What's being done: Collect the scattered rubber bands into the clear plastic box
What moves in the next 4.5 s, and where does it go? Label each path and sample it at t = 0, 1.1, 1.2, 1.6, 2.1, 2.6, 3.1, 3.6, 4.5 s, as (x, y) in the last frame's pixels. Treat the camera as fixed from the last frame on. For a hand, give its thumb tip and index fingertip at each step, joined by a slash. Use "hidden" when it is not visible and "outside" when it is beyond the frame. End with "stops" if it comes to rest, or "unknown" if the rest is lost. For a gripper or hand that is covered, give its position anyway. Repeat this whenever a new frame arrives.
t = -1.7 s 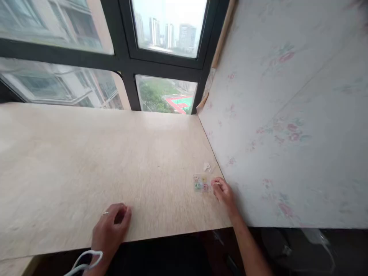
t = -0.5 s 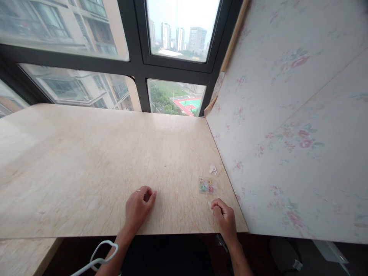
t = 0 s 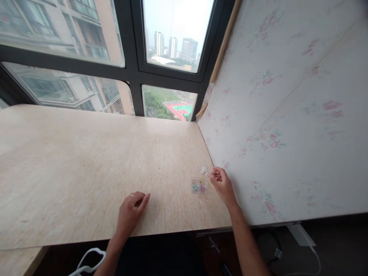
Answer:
clear lid with white label: (204, 170) (202, 183) (202, 184) stops
left hand: (149, 196)/(146, 203) (147, 197)/(145, 207) (147, 197)/(146, 207) (148, 196)/(146, 207) (187, 194)/(185, 185) (197, 190)/(197, 177) (198, 191)/(197, 178) (192, 196)/(190, 178) (154, 207)/(158, 212)
right hand: (212, 176)/(213, 169) (201, 190)/(197, 172) (201, 192)/(195, 174) (201, 192)/(193, 178) (202, 191)/(194, 178) (202, 190)/(195, 173) (203, 190)/(199, 171) (201, 191)/(199, 175) (166, 203)/(174, 215)

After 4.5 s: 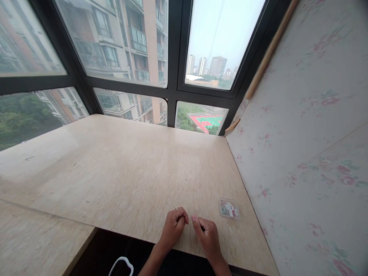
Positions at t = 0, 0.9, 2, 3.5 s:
clear lid with white label: (229, 207) (229, 207) (231, 207) (232, 187)
left hand: (182, 219)/(185, 225) (182, 222)/(182, 228) (227, 216)/(223, 193) (226, 218)/(225, 197)
right hand: (194, 218)/(201, 234) (195, 217)/(203, 235) (228, 219)/(228, 193) (227, 190)/(228, 181)

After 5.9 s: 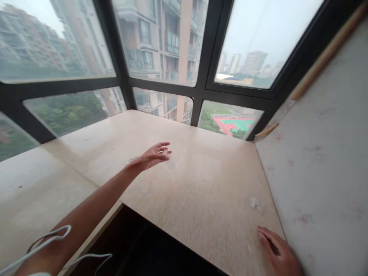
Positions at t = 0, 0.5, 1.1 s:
clear plastic box: (166, 157) (250, 210) (262, 224)
left hand: (169, 156)/(170, 144) (251, 212)/(243, 189) (253, 229)/(256, 208)
right hand: (268, 244)/(265, 238) (274, 241)/(267, 233) (281, 243)/(275, 233)

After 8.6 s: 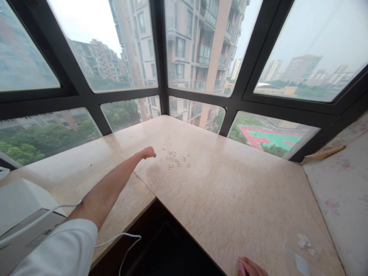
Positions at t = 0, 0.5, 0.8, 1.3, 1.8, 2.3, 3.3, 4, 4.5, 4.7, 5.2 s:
left hand: (156, 158)/(154, 157) (182, 168)/(181, 161) (186, 173)/(179, 165) (191, 174)/(186, 166) (199, 178)/(199, 172) (183, 169)/(184, 167) (229, 201)/(225, 207) (229, 200)/(222, 203) (221, 207)/(220, 211) (215, 204)/(216, 208) (179, 181)/(182, 179)

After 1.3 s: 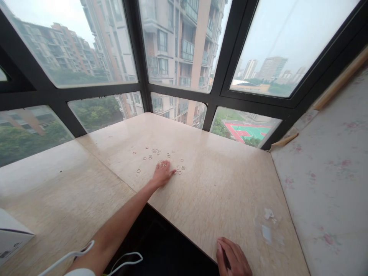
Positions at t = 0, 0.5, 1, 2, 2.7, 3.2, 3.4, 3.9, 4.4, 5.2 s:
rubber band: hidden hidden hidden (166, 177) (166, 177) (166, 177) (166, 177) (165, 175) (165, 174) (216, 187)
left hand: (175, 170)/(170, 163) (183, 173)/(182, 168) (167, 166)/(168, 164) (210, 190)/(206, 197) (209, 189)/(203, 193) (202, 197)/(201, 201) (197, 195)/(198, 198) (163, 178)/(166, 176) (163, 179)/(164, 179) (219, 184)/(214, 185)
right hand: (219, 248)/(217, 242) (219, 246)/(217, 240) (219, 247)/(216, 240) (222, 242)/(217, 238) (225, 241)/(220, 239) (225, 247)/(219, 245) (224, 245)/(220, 245) (223, 241)/(221, 245) (223, 241)/(220, 244) (226, 240)/(221, 244)

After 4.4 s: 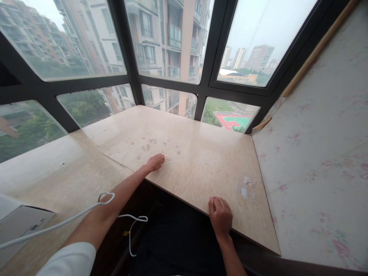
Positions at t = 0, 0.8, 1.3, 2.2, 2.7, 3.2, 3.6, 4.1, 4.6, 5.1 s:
rubber band: (163, 158) (206, 162) (241, 179) hidden hidden hidden hidden hidden hidden hidden
rubber band: (178, 153) (178, 153) (178, 153) (178, 153) (178, 153) (178, 153) (179, 151) (182, 152) (222, 172) (247, 182)
left hand: (162, 162)/(163, 162) (209, 159)/(205, 161) (237, 178)/(240, 180) (202, 173)/(203, 175) (187, 193)/(188, 195) (183, 192)/(183, 195) (181, 193)/(182, 196) (181, 192)/(182, 196) (182, 192)/(186, 193) (187, 190)/(189, 189)
right hand: (212, 199)/(210, 202) (214, 198)/(211, 201) (217, 197)/(213, 201) (215, 201)/(211, 202) (208, 186)/(205, 189) (183, 153)/(181, 152) (181, 153)/(179, 153) (183, 154)/(182, 153) (223, 172)/(225, 175) (248, 182)/(248, 184)

